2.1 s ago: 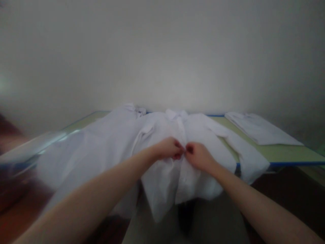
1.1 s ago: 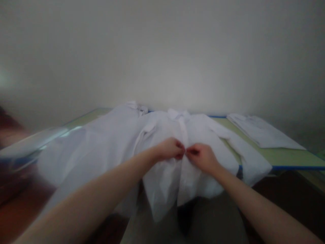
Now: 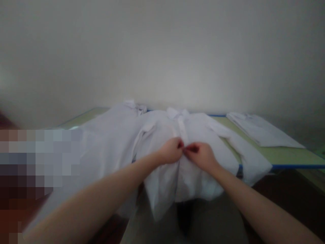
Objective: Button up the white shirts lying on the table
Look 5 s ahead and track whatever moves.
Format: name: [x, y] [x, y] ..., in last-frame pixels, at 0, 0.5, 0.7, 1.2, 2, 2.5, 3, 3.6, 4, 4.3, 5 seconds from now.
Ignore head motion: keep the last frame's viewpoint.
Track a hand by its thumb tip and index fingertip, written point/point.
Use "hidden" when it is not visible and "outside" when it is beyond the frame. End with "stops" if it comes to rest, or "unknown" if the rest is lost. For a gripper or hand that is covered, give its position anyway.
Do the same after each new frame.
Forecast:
white long-sleeved shirt: [183, 155] [183, 155] [183, 154] [183, 148] [183, 148] [186, 156] [188, 158] [189, 161] [190, 162] [186, 161] [186, 169]
left hand: [182, 149]/[182, 150] [182, 149]/[183, 150] [184, 146]/[184, 147] [185, 135]/[185, 136] [164, 161]/[165, 160] [186, 195]/[186, 190] [197, 189]/[193, 186] [190, 182]/[183, 177] [180, 167]/[177, 169] [170, 156]/[170, 156] [189, 200]/[184, 183]
right hand: [185, 152]/[186, 151] [188, 152]/[188, 153] [188, 148]/[188, 148] [182, 151]/[186, 151] [197, 172]/[200, 171] [202, 176]/[203, 178] [196, 189]/[200, 187] [209, 188]/[212, 195] [212, 185]/[214, 192] [200, 184]/[200, 180] [195, 190]/[193, 191]

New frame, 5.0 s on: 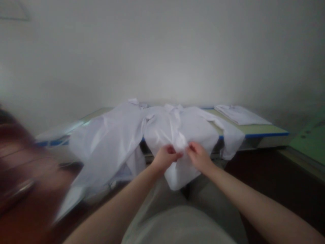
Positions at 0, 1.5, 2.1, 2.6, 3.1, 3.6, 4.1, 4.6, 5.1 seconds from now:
right hand: [186, 148]/[185, 151] [185, 155]/[185, 157] [187, 156]/[183, 156] [186, 154]/[184, 153] [186, 155]/[187, 157] [186, 155]/[188, 159] [188, 154]/[187, 158] [186, 153]/[187, 157] [186, 158]/[187, 159]

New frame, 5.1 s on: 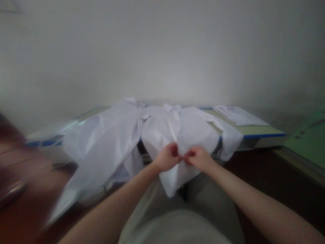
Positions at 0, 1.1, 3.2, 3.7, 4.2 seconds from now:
white long-sleeved shirt: [179, 138] [176, 137] [174, 121] [177, 127] [187, 129]
left hand: [183, 160]/[181, 154] [173, 113]/[174, 114] unknown
right hand: [185, 159]/[186, 160] [176, 113]/[176, 110] [189, 103]/[186, 101] [222, 131]/[215, 133] [242, 151]/[234, 151]

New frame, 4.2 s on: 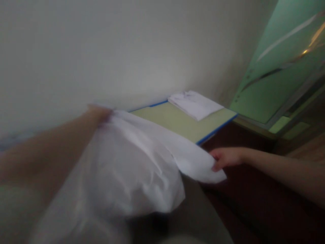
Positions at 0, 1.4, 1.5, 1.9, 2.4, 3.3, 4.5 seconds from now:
white long-sleeved shirt: [135, 166] [108, 183] [107, 183] [103, 184] [101, 184] [102, 184] [105, 185]
right hand: [215, 172]/[205, 170] [74, 144]/[79, 139] [71, 164]/[71, 147] [83, 143]/[92, 145] [89, 141]/[94, 144] [86, 143]/[90, 143] [95, 146]/[96, 146]

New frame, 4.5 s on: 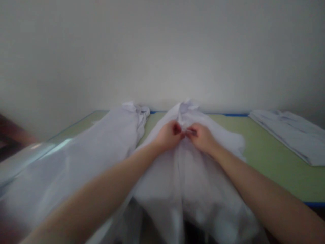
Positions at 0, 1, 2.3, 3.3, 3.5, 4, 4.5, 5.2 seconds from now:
white long-sleeved shirt: [185, 171] [186, 170] [186, 171] [193, 176] [199, 176] [201, 154] [204, 155] [186, 175]
left hand: [185, 135]/[180, 132] [185, 135]/[180, 133] [182, 133]/[181, 132] [209, 129]/[212, 121] [263, 136]/[275, 127] outside outside [171, 147]/[167, 139]
right hand: [187, 133]/[186, 133] [187, 135]/[185, 134] [186, 134]/[187, 135] [216, 121]/[212, 114] [280, 123]/[277, 110] outside outside [174, 134]/[177, 128]

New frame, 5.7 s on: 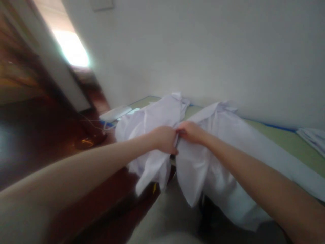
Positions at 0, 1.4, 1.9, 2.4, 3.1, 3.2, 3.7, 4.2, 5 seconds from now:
white long-sleeved shirt: [218, 159] [211, 156] [211, 157] [213, 156] [216, 154] [219, 154] [223, 153] [219, 150] [219, 151]
left hand: [179, 155]/[172, 143] [138, 130]/[147, 128] [140, 95]/[149, 93] [145, 101]/[154, 95] [218, 106]/[211, 106] [229, 110]/[222, 109] [255, 133]/[249, 130] [241, 125]/[236, 131] [244, 127]/[238, 129]
right hand: [181, 135]/[175, 135] [175, 95]/[174, 96] [145, 88]/[150, 90] [151, 86]/[155, 89] [226, 103]/[224, 108] [238, 107]/[236, 112] [257, 119]/[250, 122] [249, 133]/[252, 120] [245, 131]/[249, 131]

